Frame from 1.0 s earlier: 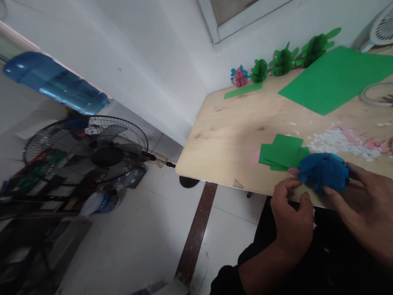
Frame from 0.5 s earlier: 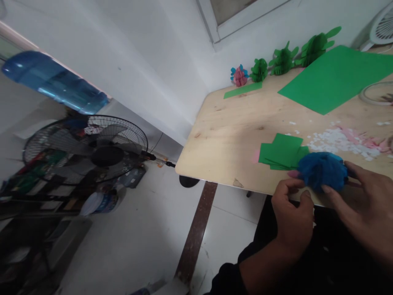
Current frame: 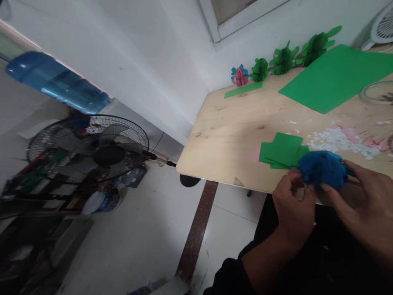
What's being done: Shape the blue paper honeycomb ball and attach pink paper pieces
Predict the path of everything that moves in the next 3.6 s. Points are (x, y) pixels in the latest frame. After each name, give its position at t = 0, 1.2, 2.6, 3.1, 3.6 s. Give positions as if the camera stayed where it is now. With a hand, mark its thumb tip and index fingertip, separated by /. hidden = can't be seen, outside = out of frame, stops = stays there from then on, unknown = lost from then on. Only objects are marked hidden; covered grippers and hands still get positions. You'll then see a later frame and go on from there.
left hand: (310, 188)/(307, 177) (303, 184)/(307, 177) (304, 185)/(313, 179) (305, 184)/(315, 179) (307, 188)/(309, 174)
right hand: (324, 185)/(341, 161) (325, 187)/(340, 163) (317, 215)/(319, 182) unknown

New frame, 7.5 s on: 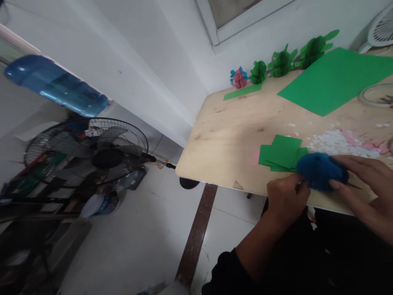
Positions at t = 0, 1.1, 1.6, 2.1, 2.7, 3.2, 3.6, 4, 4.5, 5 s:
blue paper honeycomb ball: (322, 171) (322, 171) (323, 171) (322, 172) (324, 172) (332, 173) (338, 176) (341, 176) (337, 176) (341, 178)
left hand: (304, 185)/(310, 187) (301, 187)/(302, 177) (301, 190)/(302, 177) (298, 188)/(302, 178) (296, 176)/(300, 154) (322, 184)/(328, 154) (335, 190)/(336, 157) (336, 191)/(339, 159) (327, 193)/(328, 162) (328, 191)/(334, 163)
right hand: (334, 186)/(331, 159) (335, 186)/(337, 157) (354, 190)/(360, 161) (362, 195)/(357, 167) (358, 196)/(353, 167) (358, 201)/(362, 167) (350, 199)/(360, 162) (342, 196)/(354, 160) (342, 197)/(352, 163) (341, 194)/(349, 161)

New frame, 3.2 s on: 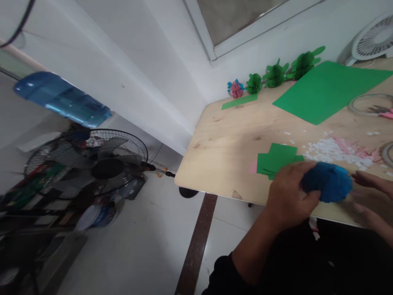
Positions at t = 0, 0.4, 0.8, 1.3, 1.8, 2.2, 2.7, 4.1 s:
blue paper honeycomb ball: (327, 182) (333, 185) (336, 185) (332, 185) (336, 187) (335, 186) (334, 186) (331, 184)
left hand: (319, 193)/(321, 163) (332, 199)/(329, 166) (333, 200)/(332, 168) (324, 202)/(322, 171) (325, 200)/(328, 172) (307, 196)/(307, 179) (306, 193)/(310, 190) (303, 189)/(306, 190)
right hand: (356, 210)/(357, 175) (347, 208)/(353, 171) (339, 205)/(347, 169) (339, 206)/(345, 171) (337, 203)/(342, 170) (339, 203)/(345, 169) (339, 201)/(343, 167) (343, 204)/(347, 167)

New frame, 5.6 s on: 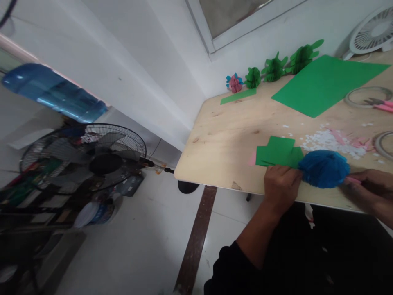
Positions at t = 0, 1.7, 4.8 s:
left hand: (301, 173)/(300, 178) (250, 164)/(251, 162) (324, 174)/(327, 157)

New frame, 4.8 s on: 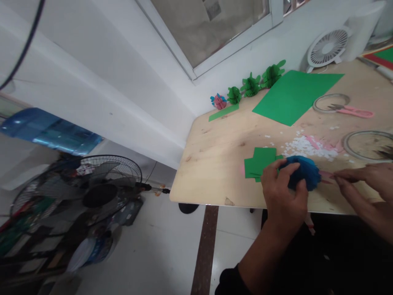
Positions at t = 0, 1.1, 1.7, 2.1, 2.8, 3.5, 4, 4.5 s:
right hand: (339, 180)/(340, 179) (335, 185)/(333, 186) (333, 183)/(332, 186) (332, 178)/(336, 180) (330, 181)/(328, 178) (329, 184)/(329, 180) (326, 177)/(330, 182) (323, 178)/(329, 185)

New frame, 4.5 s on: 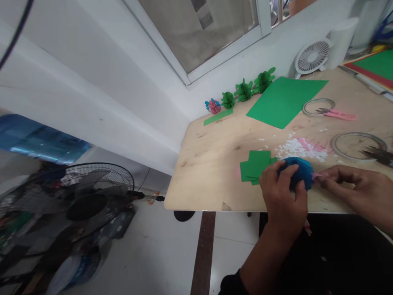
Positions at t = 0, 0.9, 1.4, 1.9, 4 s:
left hand: (299, 182)/(298, 167) (300, 182)/(299, 166) (300, 178)/(299, 163) (303, 175)/(301, 160) (307, 177)/(303, 161)
right hand: (315, 179)/(321, 185) (328, 185)/(331, 183) (327, 190)/(323, 180) (323, 181)/(318, 174) unknown

